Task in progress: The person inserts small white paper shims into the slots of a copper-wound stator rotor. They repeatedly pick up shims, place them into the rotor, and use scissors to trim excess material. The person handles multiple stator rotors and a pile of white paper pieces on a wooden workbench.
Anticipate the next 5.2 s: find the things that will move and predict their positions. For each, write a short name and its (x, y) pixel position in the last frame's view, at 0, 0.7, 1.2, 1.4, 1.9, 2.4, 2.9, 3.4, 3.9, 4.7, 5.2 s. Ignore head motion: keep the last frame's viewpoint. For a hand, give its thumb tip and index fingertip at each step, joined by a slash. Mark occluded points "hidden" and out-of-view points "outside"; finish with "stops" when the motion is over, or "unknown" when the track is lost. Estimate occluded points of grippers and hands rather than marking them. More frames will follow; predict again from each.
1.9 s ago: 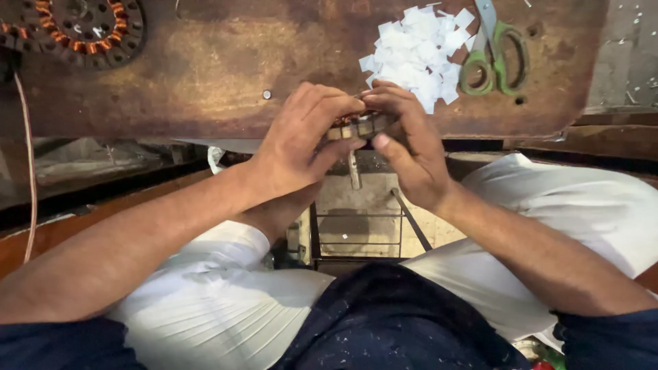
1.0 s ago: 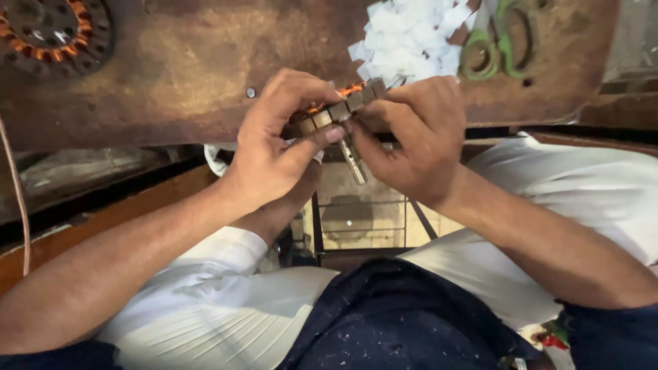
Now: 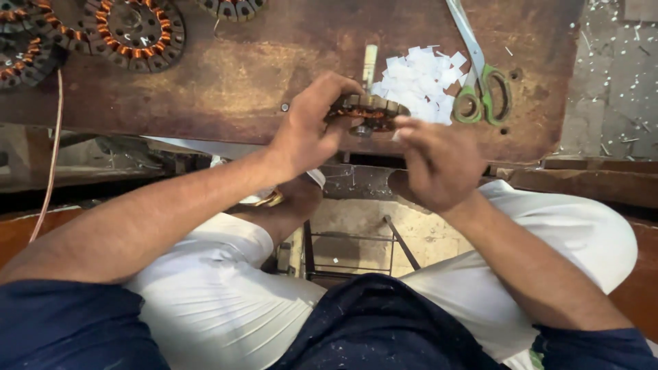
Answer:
copper-wound stator with shaft: (366, 109) (362, 115) (363, 114) (363, 115) (362, 113) (368, 113) (370, 116) (372, 120) (357, 143) (371, 129) (369, 115)
small white paper shim: (397, 135) (376, 134) (375, 126) (375, 124) (375, 118) (376, 120) (380, 123) hidden hidden hidden (375, 122)
left hand: (348, 118)/(358, 90) (365, 126)/(373, 102) (364, 125)/(372, 103) (361, 128)/(372, 100) (359, 124)/(358, 109) (363, 129)/(367, 109) (368, 131)/(369, 107) (372, 143)/(374, 108) (347, 178)/(355, 140) (360, 147)/(372, 112) (360, 131)/(368, 104)
right hand: (406, 133)/(404, 130) (389, 130)/(384, 131) (391, 130)/(385, 127) (388, 127)/(386, 121) (387, 132)/(384, 119) (390, 126)/(386, 115) (388, 124)/(388, 118) (389, 134)/(385, 127) (375, 162)/(377, 135) (379, 143)/(381, 119) (385, 127)/(405, 94)

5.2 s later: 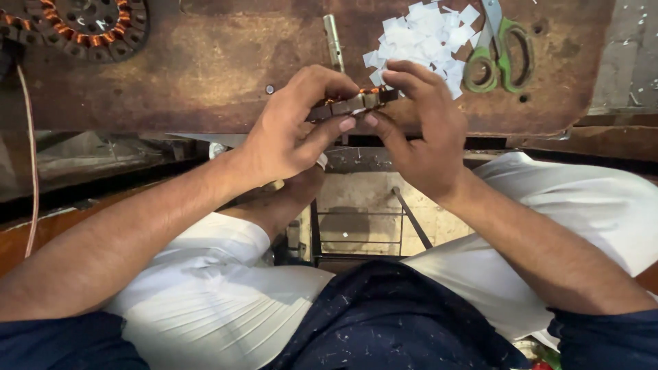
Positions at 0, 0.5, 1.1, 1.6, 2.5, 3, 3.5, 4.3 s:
copper-wound stator with shaft: (352, 104) (349, 91) (335, 65) (345, 57) (339, 57) (339, 64) (340, 58) (346, 95)
small white paper shim: (359, 112) (362, 98) (374, 85) (373, 77) (362, 81) (354, 87) (360, 71) (369, 110)
left hand: (343, 123)/(348, 93) (350, 111)/(353, 78) (368, 75)/(360, 70) (365, 86)/(360, 81) (352, 88)/(347, 85) (349, 91)/(345, 89) (350, 84)/(349, 77) (345, 111)/(348, 74)
right hand: (371, 115)/(391, 77) (366, 102)/(376, 91) (376, 96)/(384, 83) (381, 81)/(379, 73) (368, 93)/(358, 81) (366, 85)/(352, 81) (368, 85)/(362, 62) (379, 114)/(378, 112)

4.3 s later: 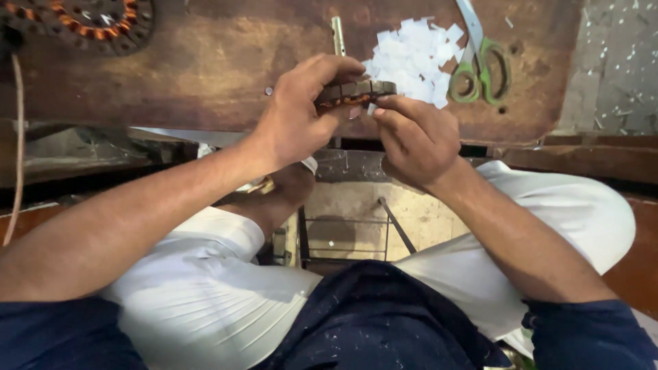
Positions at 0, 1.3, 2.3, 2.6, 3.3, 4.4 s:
copper-wound stator with shaft: (352, 94) (354, 96) (350, 110) (360, 100) (354, 96) (353, 124)
left hand: (350, 108)/(355, 74) (350, 110)/(349, 92) (355, 126)/(360, 97) (359, 118)/(364, 85) (354, 111)/(367, 77) (347, 150)/(347, 116)
right hand: (380, 113)/(381, 109) (377, 112)/(374, 102) (380, 112)/(394, 97) (375, 111)/(381, 98) (371, 115)/(376, 102) (379, 135)/(374, 108)

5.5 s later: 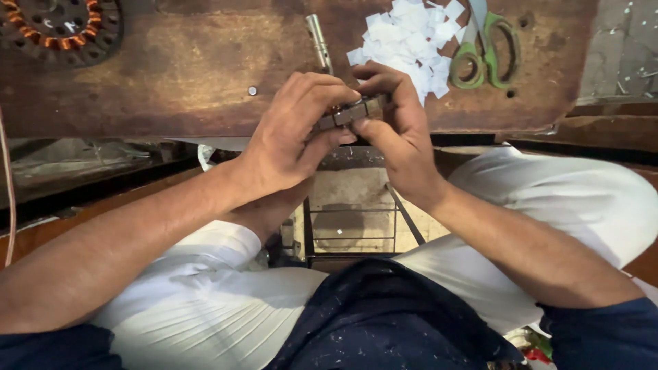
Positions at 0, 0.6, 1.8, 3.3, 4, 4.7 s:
copper-wound stator with shaft: (347, 113) (339, 110) (350, 115) (205, 19) stops
left hand: (345, 138)/(350, 97) (342, 130)/(348, 95) (315, 133)/(342, 107) (412, 109)/(411, 76) (405, 98)/(419, 80) (410, 95)/(416, 81)
right hand: (362, 124)/(364, 91) (355, 122)/(354, 84) (359, 126)/(355, 104) (425, 107)/(425, 93) (442, 99)/(446, 81) (434, 95)/(435, 62)

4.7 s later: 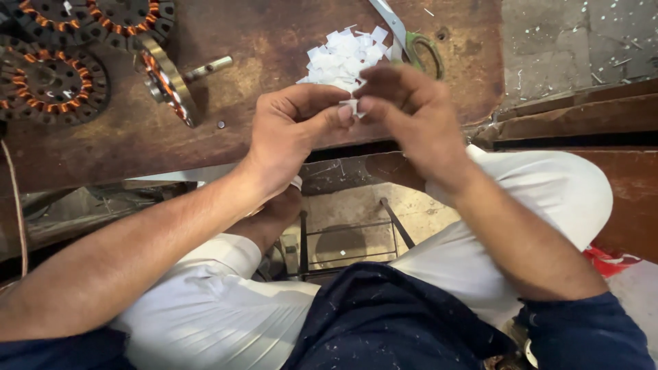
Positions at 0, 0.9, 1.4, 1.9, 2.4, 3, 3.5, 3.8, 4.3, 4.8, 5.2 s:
copper-wound stator with shaft: (170, 82) (170, 82) (170, 82) (170, 82) (170, 82) (170, 82) (170, 82) (170, 82) (170, 82) (227, 103) (283, 118)
green-handled scissors: (406, 43) (353, 123) (386, 65) (404, 63) stops
small white paper shim: (350, 106) (339, 78) (337, 76) (360, 117) (358, 107) (359, 106) (364, 99) (365, 97) (366, 93) (368, 90) (323, 129)
left hand: (343, 111)/(350, 98) (326, 81)/(332, 62) (327, 86)/(330, 70) (356, 134)/(355, 103) (344, 115)/(350, 102) (350, 118)/(336, 54) (367, 138)/(349, 78) (395, 220)/(408, 158) (252, 121)/(235, 59) (208, 100)/(137, 44) (280, 131)/(277, 104)
right hand: (368, 108)/(366, 80) (343, 191)/(358, 96) (384, 120)/(389, 62) (377, 108)/(366, 104) (370, 112)/(359, 103) (367, 109)/(356, 96) (380, 97)/(378, 86) (386, 77)/(384, 69) (383, 77)/(377, 68) (371, 94)/(370, 86) (336, 130)/(334, 127)

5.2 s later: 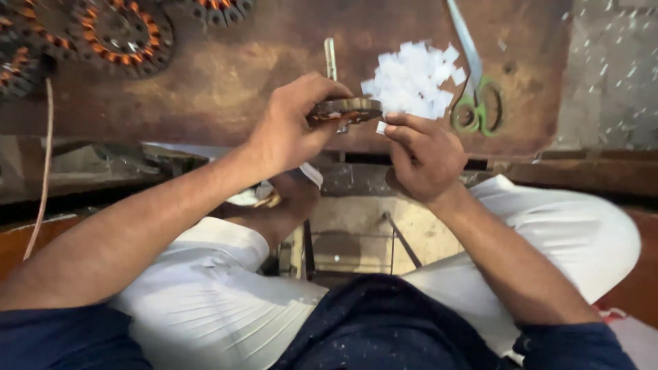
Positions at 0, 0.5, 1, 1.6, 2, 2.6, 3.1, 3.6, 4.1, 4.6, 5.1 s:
copper-wound stator with shaft: (343, 110) (348, 111) (347, 116) (347, 114) (348, 113) (347, 110) (346, 114) (349, 113) (348, 133) (351, 145) (358, 138)
small white paper shim: (381, 127) (363, 131) (360, 133) (361, 125) (362, 119) (358, 113) (358, 118) (359, 118) hidden hidden hidden
left hand: (337, 122)/(343, 95) (345, 123)/(357, 97) (342, 127)/(358, 102) (338, 123)/(354, 98) (342, 126)/(351, 100) (345, 120)/(345, 105) (345, 126)/(352, 104) (343, 123)/(344, 109) (352, 158)/(352, 124) (341, 178)/(343, 142) (345, 155)/(358, 125)
right hand: (393, 131)/(394, 128) (374, 134)/(376, 131) (372, 133)/(372, 132) (368, 128)/(368, 125) (373, 125)/(371, 118) (367, 122)/(367, 114) (375, 120)/(370, 115) (379, 125)/(376, 117) (371, 136)/(386, 112) (361, 162)/(370, 138) (361, 147)/(363, 119)

